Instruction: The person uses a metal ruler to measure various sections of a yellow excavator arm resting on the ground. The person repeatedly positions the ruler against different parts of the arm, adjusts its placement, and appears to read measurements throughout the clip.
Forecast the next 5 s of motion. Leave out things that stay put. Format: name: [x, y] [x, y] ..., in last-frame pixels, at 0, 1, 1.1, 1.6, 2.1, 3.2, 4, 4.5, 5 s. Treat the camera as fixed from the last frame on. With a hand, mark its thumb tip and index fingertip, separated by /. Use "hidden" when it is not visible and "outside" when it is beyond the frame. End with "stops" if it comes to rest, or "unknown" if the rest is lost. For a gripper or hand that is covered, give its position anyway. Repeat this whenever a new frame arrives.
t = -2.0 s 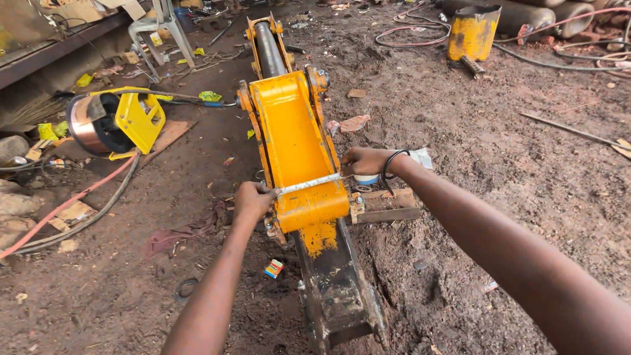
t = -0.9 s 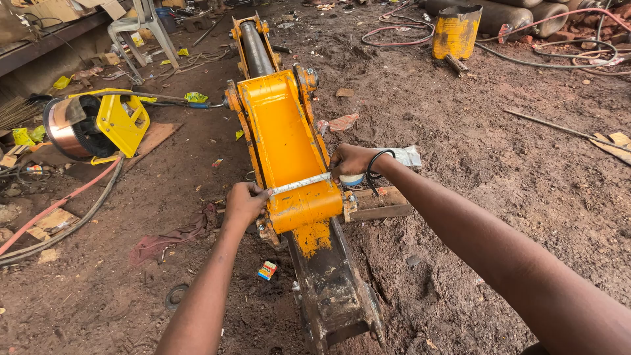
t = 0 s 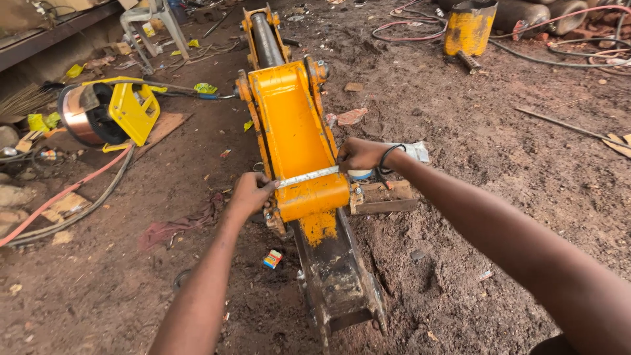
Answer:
measuring tape with round white and blue case: [315, 175] [329, 210] [331, 210] [343, 227] [326, 239] [324, 235] [325, 184] [317, 177] [316, 168]
left hand: [277, 184]/[270, 188] [302, 226]/[293, 225] [301, 223]/[294, 222] [321, 244]/[311, 242] [301, 256]/[294, 253] [299, 248]/[293, 247] [292, 205]/[287, 202] [284, 182]/[278, 183] [284, 184]/[281, 183]
right hand: [343, 172]/[351, 173] [352, 221]/[356, 221] [353, 222]/[358, 221] [367, 229]/[372, 228] [354, 232]/[361, 231] [353, 233]/[359, 236] [351, 203]/[351, 205] [343, 195]/[347, 196] [335, 185]/[339, 185]

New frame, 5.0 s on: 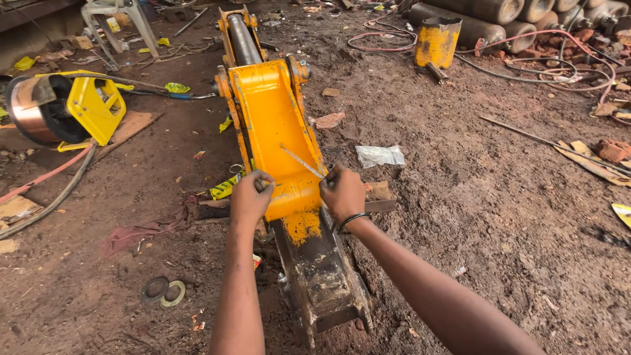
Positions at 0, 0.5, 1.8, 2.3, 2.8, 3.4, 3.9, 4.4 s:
measuring tape with round white and blue case: [306, 166] [314, 171] [312, 179] [306, 169] [306, 170] [311, 169] [314, 174] [335, 188]
left hand: [273, 182]/[269, 181] [274, 180]/[272, 175] [271, 189]/[272, 179] [271, 187]/[271, 182] [265, 184]/[270, 178] [272, 185]/[299, 169] [278, 180]/[302, 169] [274, 183]/[292, 172]
right hand: [325, 183]/[328, 184] [338, 170]/[340, 172] [339, 176]/[342, 175] [330, 176]/[333, 178] [325, 180]/[330, 182] [326, 179]/[332, 182] [323, 176]/[332, 181] [343, 189]/[346, 192]

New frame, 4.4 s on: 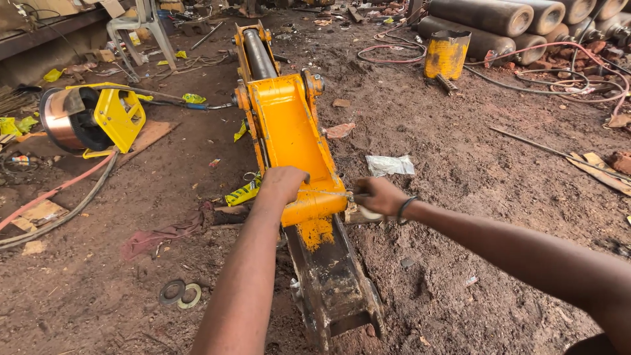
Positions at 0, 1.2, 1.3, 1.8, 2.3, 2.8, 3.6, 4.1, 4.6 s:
right hand: [355, 198]/[358, 201] [369, 215]/[380, 232] [366, 221]/[377, 236] [362, 225]/[370, 247] [362, 223]/[369, 244] [364, 222]/[369, 241] [366, 220]/[373, 240] stops

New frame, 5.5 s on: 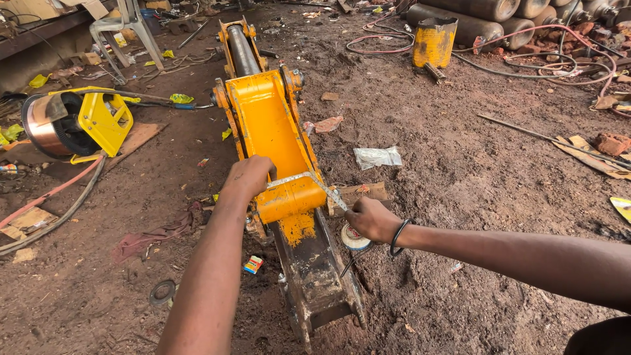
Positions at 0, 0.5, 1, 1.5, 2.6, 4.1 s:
measuring tape with round white and blue case: [332, 196] [347, 221] [342, 213] [330, 201] stops
left hand: [255, 182]/[271, 180] [266, 204]/[278, 198] [261, 194]/[270, 190] [261, 182]/[267, 180] [260, 180]/[269, 179] [263, 174]/[270, 174]
right hand: [347, 211]/[358, 231] [370, 238]/[380, 258] [354, 227]/[363, 246] [336, 213]/[344, 232] [338, 216]/[346, 235] [340, 215]/[350, 232]

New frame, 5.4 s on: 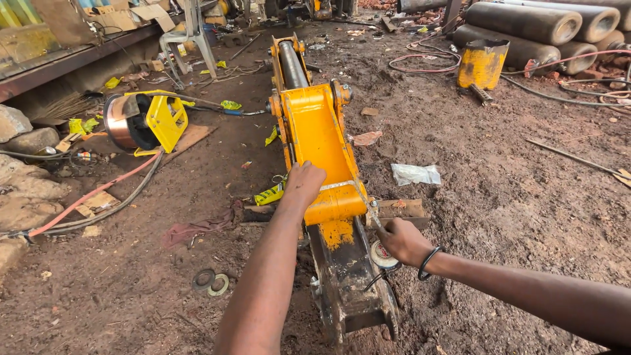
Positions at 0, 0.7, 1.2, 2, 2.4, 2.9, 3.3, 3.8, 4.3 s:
measuring tape with round white and blue case: [372, 213] [387, 231] [379, 265] [376, 262] [379, 263] [376, 258] [372, 261] [369, 254] [364, 259]
left hand: [309, 182]/[315, 183] [322, 221]/[327, 220] [340, 222]/[339, 221] [341, 244]/[342, 245] [336, 254]/[341, 235] [329, 259]/[336, 238] [311, 264]/[314, 251] [325, 239]/[313, 229] [323, 235]/[315, 226]
right hand: [380, 229]/[386, 248] [412, 260]/[421, 281] [389, 277]/[398, 299] [387, 279]/[393, 299] [388, 276]/[395, 297] [387, 270]/[391, 291] [376, 267]/[383, 290] [374, 265]/[379, 284] [368, 265]/[374, 288]

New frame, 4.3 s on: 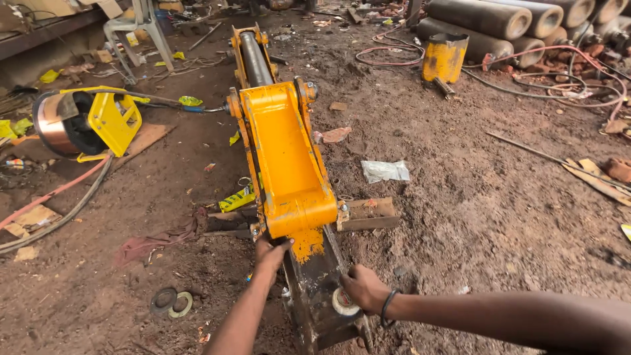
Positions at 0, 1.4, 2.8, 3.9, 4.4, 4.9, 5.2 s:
measuring tape with round white and blue case: [337, 264] [346, 265] [374, 273] [357, 255] [343, 245] [326, 295] [324, 315]
left hand: [293, 241]/[286, 232] [292, 236]/[287, 228] [296, 246]/[294, 233] [299, 256]/[304, 243] [273, 248]/[263, 243] [234, 327]/[247, 312] outside/[251, 347]
right hand: [341, 272]/[348, 295] [352, 274]/[356, 294] [402, 282]/[416, 296] [371, 272]/[376, 293] [374, 245]/[381, 264] [368, 288]/[377, 298] [380, 304]/[387, 310]

